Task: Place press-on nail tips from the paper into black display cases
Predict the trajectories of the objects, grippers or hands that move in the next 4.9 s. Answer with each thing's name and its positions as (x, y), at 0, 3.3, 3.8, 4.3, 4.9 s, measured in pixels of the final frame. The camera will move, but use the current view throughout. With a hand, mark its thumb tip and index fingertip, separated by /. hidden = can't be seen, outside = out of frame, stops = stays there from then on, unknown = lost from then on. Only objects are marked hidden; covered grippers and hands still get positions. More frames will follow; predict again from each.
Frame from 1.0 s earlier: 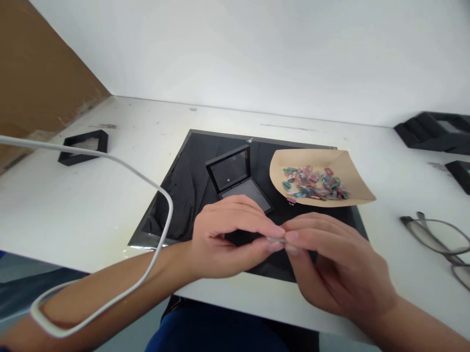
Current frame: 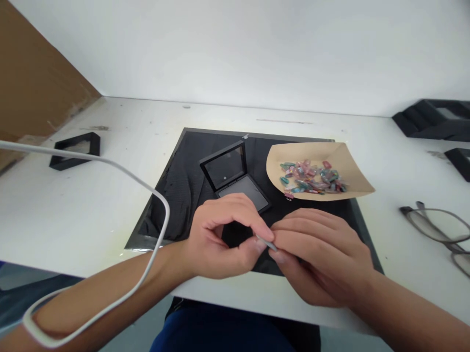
pale gray press-on nail tip: (267, 242) (278, 312) hidden hidden (244, 198)
left hand: (271, 241)/(271, 241) (276, 282)/(277, 286) (245, 207)/(253, 209) (248, 210)/(246, 208) (234, 204)/(243, 206)

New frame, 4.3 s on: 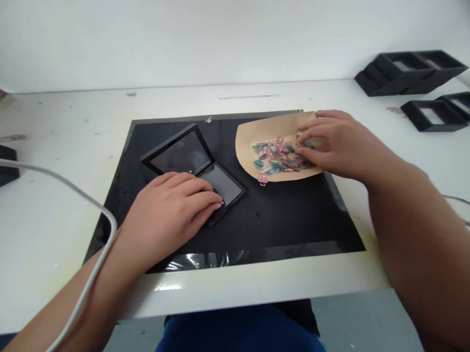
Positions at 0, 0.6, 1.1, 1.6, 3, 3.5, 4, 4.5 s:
teal glitter press-on nail tip: hidden hidden hidden (309, 128) (201, 230) (197, 245) (218, 199) (211, 205)
left hand: (219, 205)/(218, 203) (202, 202)/(215, 201) (221, 208)/(226, 201) (228, 211)/(233, 207) (237, 232)/(227, 229) (240, 251)/(225, 252) (213, 201)/(212, 198) (203, 200)/(204, 188)
right hand: (302, 148)/(297, 149) (308, 144)/(304, 132) (309, 150)/(305, 149) (312, 129)/(308, 135) (231, 226)/(241, 231) (233, 244)/(223, 233) (236, 206)/(231, 187) (225, 211)/(223, 194)

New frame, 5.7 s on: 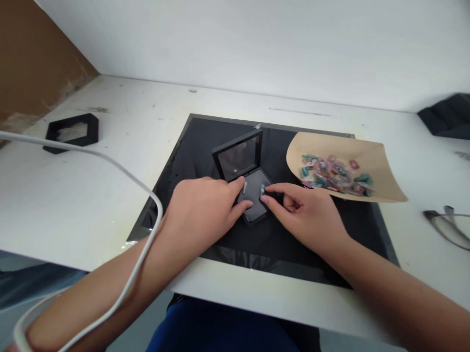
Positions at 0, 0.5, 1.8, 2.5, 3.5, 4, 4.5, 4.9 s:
pale gray press-on nail tip: (245, 187) (245, 190) hidden hidden (240, 195) stops
teal glitter press-on nail tip: (263, 191) (248, 184) (242, 186) stops
left hand: (245, 199)/(238, 183) (241, 208)/(237, 214) (250, 201)/(260, 190) (251, 203)/(265, 198) (279, 264)/(294, 252) (276, 253)/(283, 254) (278, 254)/(284, 253) (279, 255)/(288, 250)
right hand: (265, 197)/(265, 192) (259, 206)/(254, 189) (314, 200)/(307, 186) (349, 174)/(352, 165) (321, 179)/(325, 184) (329, 174)/(332, 166) (346, 169)/(348, 166) (391, 139)/(384, 138)

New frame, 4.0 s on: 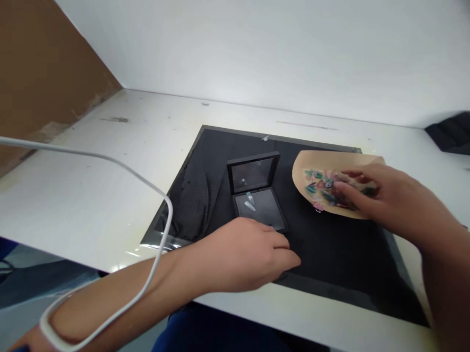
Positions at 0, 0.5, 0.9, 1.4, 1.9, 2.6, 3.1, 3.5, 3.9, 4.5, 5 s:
teal jeweled press-on nail tip: hidden hidden hidden hidden hidden hidden hidden (388, 204) (412, 253) (359, 173) hidden
left hand: (284, 263)/(290, 265) (286, 264)/(291, 263) (287, 264)/(295, 261) (288, 267)/(297, 264) (289, 274)/(301, 273) (292, 272)/(298, 271) (293, 270)/(301, 269) (292, 266)/(300, 268) (297, 270)/(305, 271) (286, 224)/(305, 225) (296, 246)/(308, 246)
right hand: (336, 186)/(339, 178) (353, 182)/(355, 178) (398, 155)/(390, 153) (417, 156)/(413, 171) (414, 164)/(404, 165) (357, 194)/(359, 188) (390, 166)/(376, 163) (375, 202)/(380, 204) (410, 254)/(425, 253) (367, 178)/(358, 159) (340, 209)/(328, 202)

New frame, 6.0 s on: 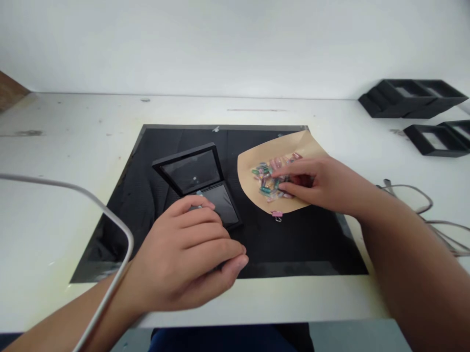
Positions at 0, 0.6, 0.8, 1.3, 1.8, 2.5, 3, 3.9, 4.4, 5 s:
gray-blue press-on nail tip: hidden hidden hidden hidden (314, 180) (258, 221) (218, 250) hidden hidden hidden
left hand: (239, 253)/(241, 253) (239, 258)/(243, 260) (240, 258)/(242, 260) (241, 258)/(242, 258) (243, 253)/(244, 248) (232, 267)/(236, 265) (220, 265)/(223, 259) (226, 297)/(228, 271) (223, 268)/(236, 269) (211, 262)/(239, 267)
right hand: (281, 186)/(272, 178) (284, 194)/(278, 194) (279, 193)/(275, 191) (281, 186)/(281, 187) (306, 174)/(310, 174) (227, 275)/(217, 279) (237, 260)/(208, 247) (225, 299)/(209, 305) (223, 313)/(217, 315) (225, 289)/(210, 272)

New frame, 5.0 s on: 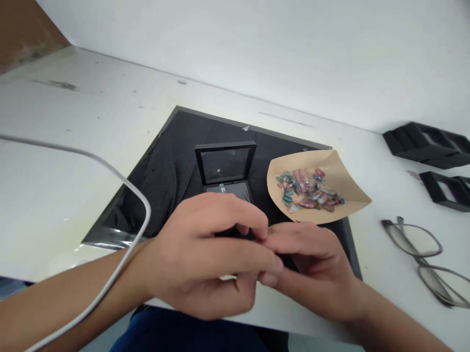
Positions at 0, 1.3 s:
left hand: (247, 254)/(277, 265) (272, 283)/(290, 256)
right hand: (256, 283)/(248, 263) (266, 307)/(263, 280)

